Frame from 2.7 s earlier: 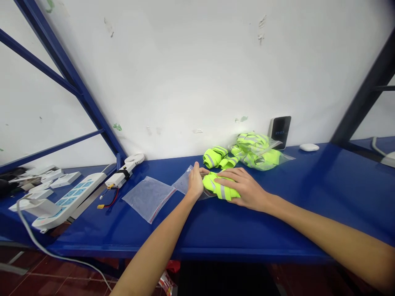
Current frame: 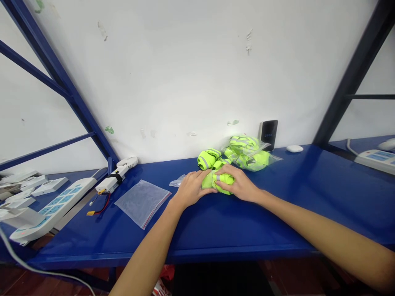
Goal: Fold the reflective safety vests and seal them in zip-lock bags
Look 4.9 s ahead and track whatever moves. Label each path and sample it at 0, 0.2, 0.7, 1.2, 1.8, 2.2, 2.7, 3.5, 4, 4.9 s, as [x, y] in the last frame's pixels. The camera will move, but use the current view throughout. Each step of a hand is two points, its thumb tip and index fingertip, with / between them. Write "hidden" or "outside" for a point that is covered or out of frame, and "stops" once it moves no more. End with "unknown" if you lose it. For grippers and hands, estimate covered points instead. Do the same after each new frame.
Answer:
neon yellow reflective vest: [217, 182] [217, 183] [216, 182] [217, 184] [216, 187] [216, 187] [215, 178] [219, 170] [215, 167] [208, 170]
clear zip-lock bag: [188, 182] [189, 182] [191, 181] [194, 180] [193, 184] [194, 184] [199, 173] [208, 166] stops
left hand: [218, 192]/[212, 171] [217, 195]/[213, 174] [217, 194]/[209, 171] [218, 195]/[216, 177] [216, 196]/[209, 185] [213, 198]/[208, 187] [215, 188]/[207, 169] [208, 180]/[206, 184] [213, 181]/[212, 184] [207, 178]/[204, 182]
right hand: [218, 182]/[217, 177] [217, 187]/[214, 180] [219, 187]/[217, 181] [216, 187]/[216, 176] [217, 188]/[214, 186] [219, 199]/[213, 190] [220, 183]/[213, 171] [220, 171]/[224, 159] [221, 170]/[226, 156] [216, 181]/[211, 169]

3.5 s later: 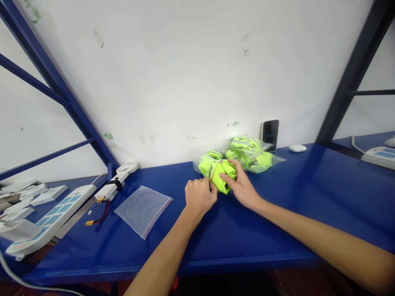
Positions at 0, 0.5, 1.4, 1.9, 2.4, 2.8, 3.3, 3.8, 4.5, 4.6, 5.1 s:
neon yellow reflective vest: [221, 174] [217, 171] [209, 174] [203, 182] [201, 185] [209, 188] [210, 180] [212, 187] [207, 180] [208, 180] [210, 183]
clear zip-lock bag: [209, 169] [206, 169] [206, 169] [201, 183] [199, 186] [205, 188] [208, 181] [208, 188] [207, 180] [207, 180] [207, 183]
left hand: [210, 184]/[207, 188] [215, 185]/[214, 189] [208, 182]/[205, 187] [223, 191]/[221, 198] [214, 189]/[211, 197] [201, 180]/[204, 190] [216, 188]/[214, 172] [218, 179]/[218, 177] [211, 165]/[212, 167] [211, 165]/[211, 167] [219, 169]/[218, 170]
right hand: [222, 175]/[226, 162] [223, 173]/[227, 159] [218, 186]/[212, 173] [224, 183]/[219, 186] [224, 186]/[211, 184] [221, 205]/[208, 190] [222, 185]/[219, 188] [220, 186]/[223, 194] [225, 174]/[225, 176] [224, 173]/[225, 176] [223, 177]/[223, 171]

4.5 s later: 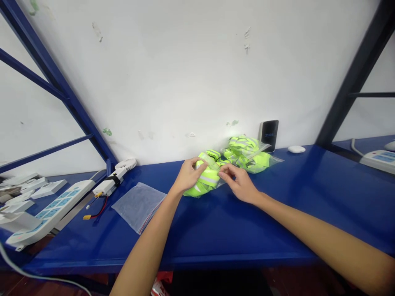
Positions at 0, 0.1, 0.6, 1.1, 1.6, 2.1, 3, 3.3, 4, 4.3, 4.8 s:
left hand: [208, 164]/[209, 166] [208, 163]/[208, 165] [215, 168]/[215, 169] [213, 165]/[214, 168] [213, 163]/[215, 163] [216, 164]/[218, 164] [219, 169]/[219, 172] [219, 170]/[219, 174] [211, 170]/[210, 163] [214, 171]/[214, 170] [215, 170]/[215, 172]

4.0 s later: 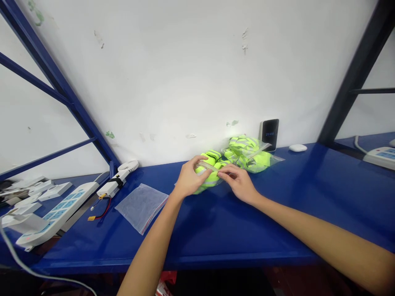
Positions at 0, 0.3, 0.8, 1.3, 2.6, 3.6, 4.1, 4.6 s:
left hand: [211, 171]/[210, 163] [214, 171]/[214, 171] [215, 171]/[215, 173] [219, 176]/[219, 178] [217, 176]/[218, 177] [217, 177]/[217, 179] [214, 174]/[214, 175] [214, 174]/[215, 175]

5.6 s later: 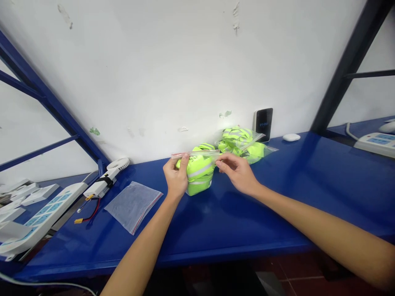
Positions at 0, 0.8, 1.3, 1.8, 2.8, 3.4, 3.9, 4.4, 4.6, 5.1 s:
neon yellow reflective vest: [198, 175] [201, 176] [204, 179] [206, 173] [258, 166] stops
clear zip-lock bag: [198, 172] [201, 174] [203, 176] [206, 171] [258, 167] stops
neon yellow reflective vest with black buckle: [205, 148] [205, 148] [205, 148] [205, 148] [205, 148] [205, 148] [197, 167] [197, 169] [198, 169] [192, 170]
left hand: [188, 155]/[190, 155] [194, 159]/[195, 153] [197, 161]/[201, 162] [184, 163]/[190, 155] [199, 170]/[201, 173] [201, 174]/[202, 161] [197, 170]/[196, 160] [194, 176]/[195, 160] [193, 172]/[193, 158] [182, 159]/[182, 158]
right hand: [216, 163]/[216, 163] [220, 160]/[220, 164] [217, 162]/[214, 163] [220, 159]/[208, 156] [221, 187]/[227, 168] [214, 171]/[214, 161] [212, 181]/[211, 183] [209, 185]/[207, 186] [210, 185]/[208, 186] [203, 178]/[199, 176]

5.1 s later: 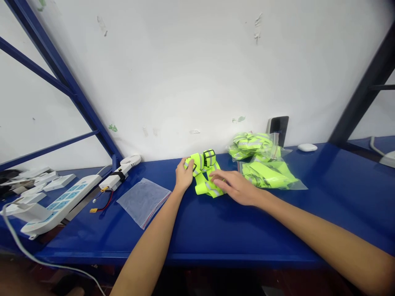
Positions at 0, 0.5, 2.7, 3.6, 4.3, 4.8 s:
neon yellow reflective vest with black buckle: [206, 171] [215, 187] [226, 215] [223, 221] [222, 216] [221, 217]
left hand: [193, 160]/[193, 159] [195, 161]/[198, 164] [209, 168]/[208, 155] [200, 159]/[205, 162] [209, 167]/[211, 166] unknown
right hand: [215, 180]/[210, 178] [225, 176]/[217, 156] [226, 161]/[219, 166] [225, 176]/[213, 171] [221, 174]/[219, 174] [217, 174]/[209, 172]

